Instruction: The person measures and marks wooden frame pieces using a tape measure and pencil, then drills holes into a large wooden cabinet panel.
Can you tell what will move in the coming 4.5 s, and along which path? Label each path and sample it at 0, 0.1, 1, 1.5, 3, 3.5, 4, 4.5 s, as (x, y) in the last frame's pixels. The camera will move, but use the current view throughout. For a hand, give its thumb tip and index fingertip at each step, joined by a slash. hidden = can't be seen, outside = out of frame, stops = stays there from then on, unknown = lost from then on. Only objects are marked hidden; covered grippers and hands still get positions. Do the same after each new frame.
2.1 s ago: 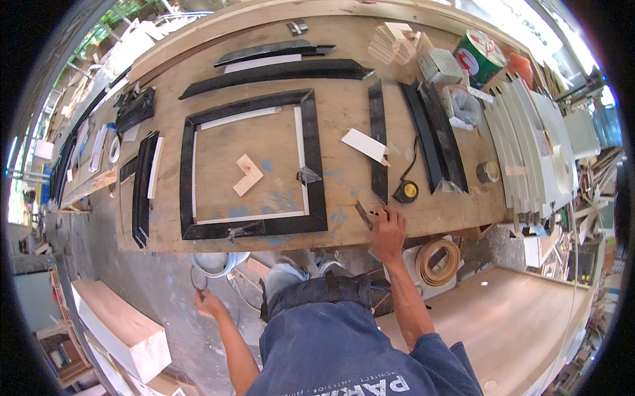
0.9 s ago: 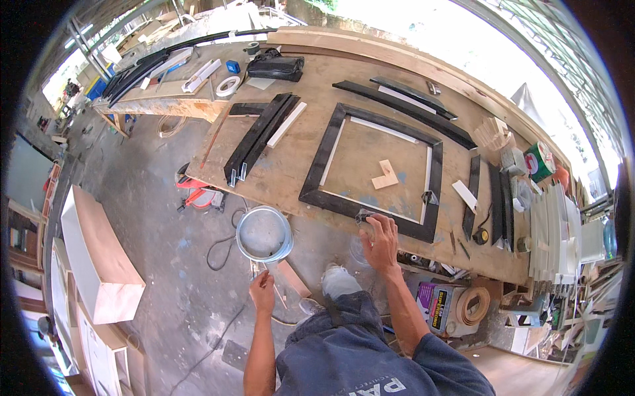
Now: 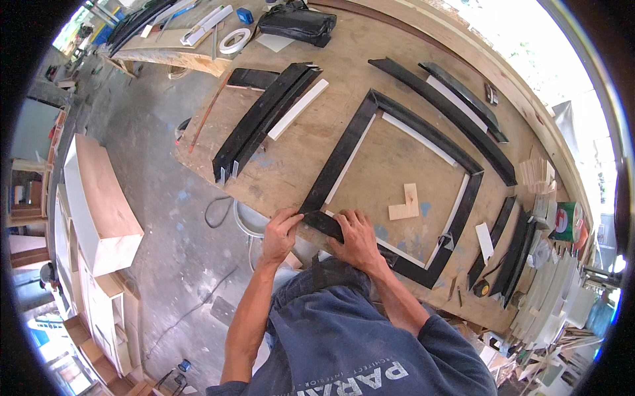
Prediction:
left hand: (296, 225)/(302, 216) (298, 226)/(303, 217) (228, 278)/(225, 271) (224, 353)/(226, 352) (201, 374)/(206, 373) (198, 376)/(202, 375) (172, 375)/(175, 374) (163, 372)/(168, 371)
right hand: (332, 240)/(336, 217) (334, 240)/(338, 217) outside outside (167, 332)/(168, 327) (172, 330)/(173, 325) (132, 341)/(132, 338) (145, 333)/(146, 329)

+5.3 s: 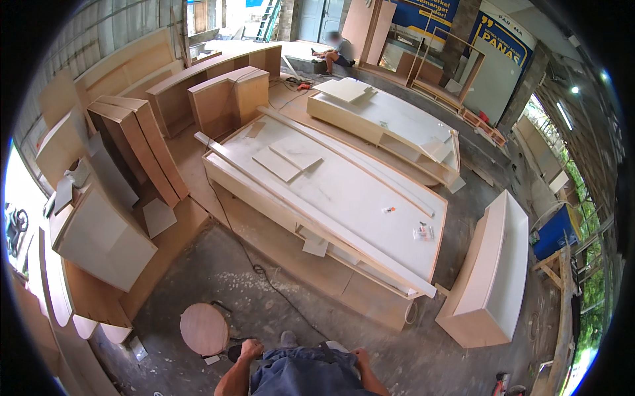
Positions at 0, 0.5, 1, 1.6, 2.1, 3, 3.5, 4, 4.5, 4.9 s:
left hand: (263, 345)/(260, 344) (269, 353)/(266, 353) (273, 352)/(269, 351) (269, 351)/(265, 352) (269, 351)/(265, 351) (269, 352)/(265, 351) (269, 352)/(264, 351) (265, 353)/(263, 354) (267, 358)/(266, 359) (255, 345)/(254, 347)
right hand: (348, 351)/(350, 354) (354, 351)/(356, 353) (353, 350)/(355, 352) (351, 350)/(352, 353) (351, 349)/(354, 353) (351, 349)/(353, 354) (350, 347)/(350, 348) (348, 337)/(349, 342) (346, 327)/(349, 331) (317, 289)/(323, 297)

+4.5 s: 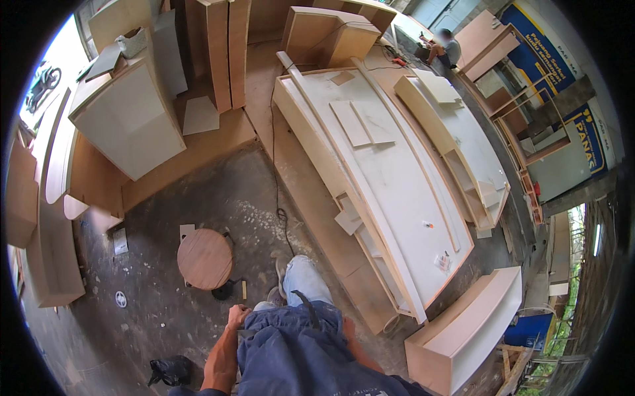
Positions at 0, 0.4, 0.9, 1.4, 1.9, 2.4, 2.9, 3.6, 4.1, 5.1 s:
left hand: (251, 310)/(248, 309) (246, 292)/(242, 293) (229, 214)/(229, 218) (214, 178)/(211, 183) (235, 116)/(234, 121) (283, 60)/(284, 65) (262, 67)/(259, 71) (256, 55)/(255, 57) (241, 43)/(241, 45) (253, 9)/(252, 12)
right hand: (339, 314)/(337, 318) (334, 267)/(334, 276) (313, 204)/(314, 210) (302, 207)/(303, 212) (281, 143)/(282, 148) (303, 119)/(305, 122) (309, 105)/(307, 109) (313, 88)/(310, 91) (308, 25)/(306, 27) (306, 19)/(304, 20)

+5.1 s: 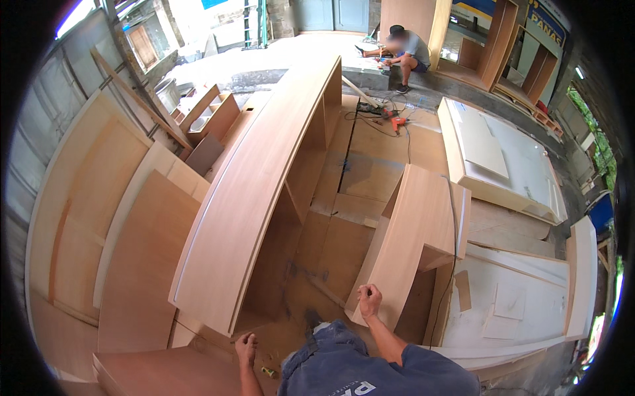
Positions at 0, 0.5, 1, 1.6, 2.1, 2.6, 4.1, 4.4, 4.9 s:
left hand: (253, 335)/(252, 333) (270, 275)/(271, 274) (310, 204)/(312, 205) (355, 151)/(354, 155) (345, 135)/(341, 140) (378, 119)/(374, 120) (395, 131)/(386, 130) (396, 130)/(385, 131) (392, 125)/(384, 131)
right hand: (362, 285)/(360, 289) (380, 285)/(376, 286) (393, 246)/(390, 247) (402, 190)/(400, 192) (434, 130)/(432, 133) (413, 131)/(411, 133) (393, 123)/(394, 133) (392, 127)/(395, 136) (395, 132)/(396, 132)

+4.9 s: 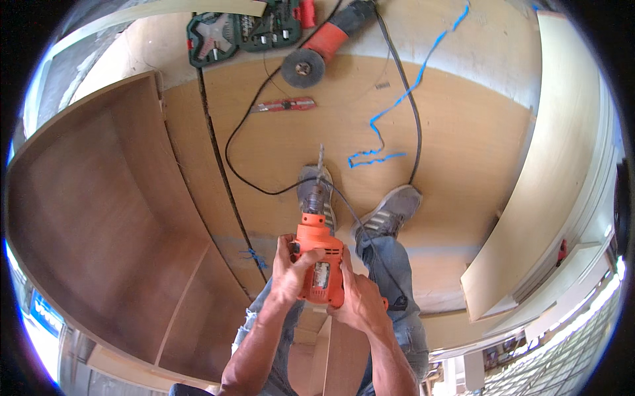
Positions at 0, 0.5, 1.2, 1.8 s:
orange electric drill: (319, 257) (303, 260) (289, 246) (286, 236)
green drill bit case: (244, 28) (244, 28) (257, 26) (246, 45)
left hand: (325, 250)/(303, 237) (326, 243)/(312, 235) (313, 238)/(297, 231) (312, 231)/(298, 225)
right hand: (333, 303)/(346, 246) (336, 269)/(343, 242) (305, 5)/outside (290, 39)/(311, 22)

